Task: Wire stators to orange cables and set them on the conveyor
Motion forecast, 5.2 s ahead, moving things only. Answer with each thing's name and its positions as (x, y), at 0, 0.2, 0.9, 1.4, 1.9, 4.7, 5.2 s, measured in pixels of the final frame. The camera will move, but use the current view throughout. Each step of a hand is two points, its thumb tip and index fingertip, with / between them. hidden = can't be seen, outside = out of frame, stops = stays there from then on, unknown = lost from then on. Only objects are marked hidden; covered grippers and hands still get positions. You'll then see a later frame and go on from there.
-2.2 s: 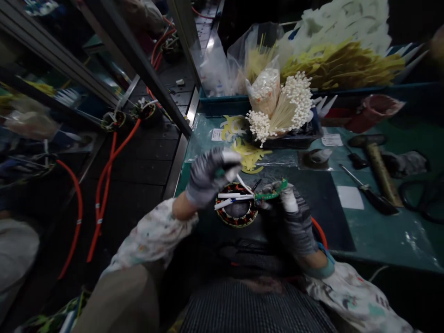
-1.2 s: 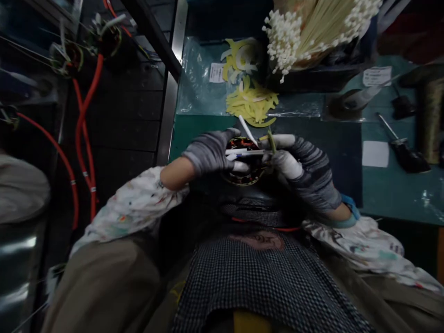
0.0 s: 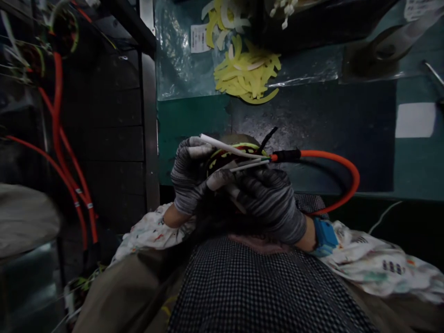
stator with orange cable: (234, 163) (234, 163) (240, 165) (244, 167) (249, 165) (247, 147) (248, 145)
white zip tie: hidden hidden hidden hidden hidden (298, 166) (266, 186)
left hand: (228, 175)/(209, 154) (229, 174)/(211, 156) (234, 200)/(207, 156) (238, 200)/(217, 153) (258, 200)/(228, 144) (255, 171)/(250, 161) (252, 173)/(252, 163)
right hand: (235, 188)/(222, 184) (234, 189)/(223, 185) (253, 186)/(243, 176) (245, 186)/(247, 148) (261, 177)/(252, 161) (362, 131)/(377, 130) (295, 210)/(269, 202)

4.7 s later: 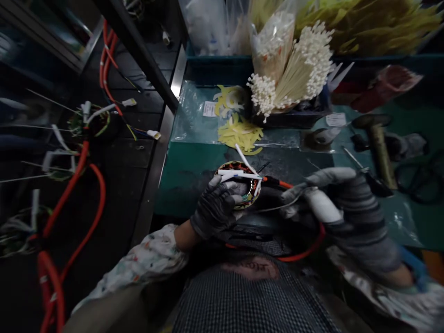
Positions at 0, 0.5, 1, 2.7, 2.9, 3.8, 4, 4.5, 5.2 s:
curved green circuit board: hidden hidden hidden hidden (245, 203) (252, 198) (254, 197) (254, 197) hidden
white zip tie: (279, 206) (256, 221) (238, 184) hidden (273, 192) (274, 179) (274, 176) stops
white zip tie: hidden hidden hidden hidden hidden (278, 141) (259, 216) (255, 216) (251, 215)
left hand: (246, 207)/(243, 198) (244, 208)/(244, 200) (246, 208)/(242, 202) (228, 208)/(230, 199) (228, 209)/(230, 201) unknown
right hand: (310, 189)/(318, 188) (279, 243)/(258, 236) (236, 189)/(239, 190) (245, 178)/(247, 158) (236, 177)/(223, 170) (336, 107)/(325, 106) (315, 184)/(314, 180) unknown

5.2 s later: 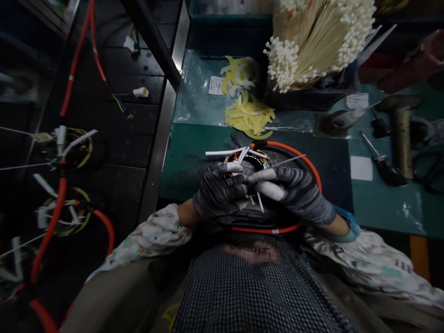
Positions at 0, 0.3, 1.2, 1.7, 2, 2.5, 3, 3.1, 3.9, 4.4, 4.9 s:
stator with orange cable: (248, 173) (249, 174) (245, 169) (247, 170) (248, 169) (253, 187) (260, 191) (262, 191) (282, 175) (278, 173) (275, 185)
white zip tie: (287, 161) (287, 161) (281, 154) (279, 151) (283, 153) (295, 224) (287, 221) (287, 217) (296, 195) (300, 186) (294, 217)
white zip tie: (259, 201) (253, 198) (255, 177) (248, 188) (251, 188) (255, 230) (262, 233) (264, 232) (292, 216) (285, 216) (256, 230)
small glue bottle: (343, 119) (343, 119) (343, 119) (343, 120) (375, 129) (268, 214) (269, 216) (271, 216) (308, 192) (334, 192) (347, 107)
left hand: (252, 200)/(250, 191) (250, 200)/(251, 190) (255, 205)/(253, 192) (230, 164)/(229, 156) (245, 157)/(244, 145) (246, 198)/(252, 176) (247, 204)/(262, 184) (251, 202)/(267, 182) (310, 159)/(293, 154) (305, 158)/(292, 152) (281, 184)/(302, 165)
right hand: (256, 183)/(247, 181) (254, 190)/(249, 189) (263, 152)/(254, 155) (341, 123)/(349, 117) (355, 137)/(364, 134) (268, 219)/(257, 206) (264, 221)/(258, 209) (267, 221)/(262, 209) (298, 195)/(304, 181) (329, 193)/(325, 180) (360, 107)/(379, 87)

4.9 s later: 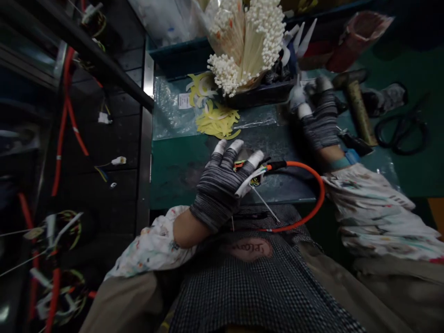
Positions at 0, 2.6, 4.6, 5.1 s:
small glue bottle: (298, 95) hidden (296, 106) (296, 106)
left hand: (250, 176)/(262, 155) outside (196, 177)/(193, 164) (118, 158)/(106, 157)
right hand: (303, 94)/(318, 72) (116, 243)/(137, 229) (193, 191)/(168, 163) unknown

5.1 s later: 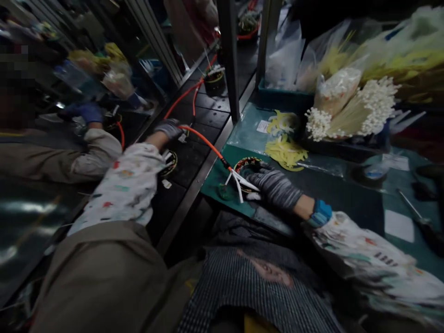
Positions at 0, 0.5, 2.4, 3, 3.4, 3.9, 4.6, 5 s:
stator with orange cable: (251, 167) (258, 169) (269, 193) (267, 190) (279, 191) (270, 187) stops
curved green circuit board: hidden hidden hidden (294, 201) (323, 195) (295, 190) (298, 181) (299, 181)

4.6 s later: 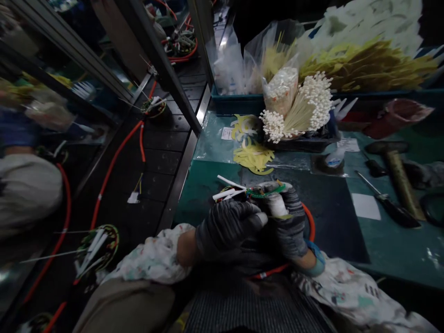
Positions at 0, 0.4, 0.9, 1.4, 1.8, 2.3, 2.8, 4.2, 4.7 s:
stator with orange cable: (239, 209) (239, 209) (239, 209) (233, 208) (239, 215) (240, 217) (240, 216) (250, 221) (266, 218)
curved green circuit board: (267, 193) (267, 195) (268, 203) (224, 214) hidden hidden hidden hidden hidden
left hand: (261, 221)/(265, 223) (254, 210)/(252, 206) (245, 209)/(245, 201) (233, 203)/(229, 192) (230, 226)/(222, 203) (226, 228)/(221, 204) (231, 242)/(220, 204) (253, 249)/(238, 207) (258, 235)/(256, 197)
right hand: (266, 188)/(261, 190) (267, 191)/(260, 188) (265, 204)/(265, 196) (229, 223)/(225, 215) (236, 235)/(230, 228) (235, 235)/(227, 231) (238, 236)/(229, 233) (249, 235)/(253, 207) (268, 232)/(261, 219)

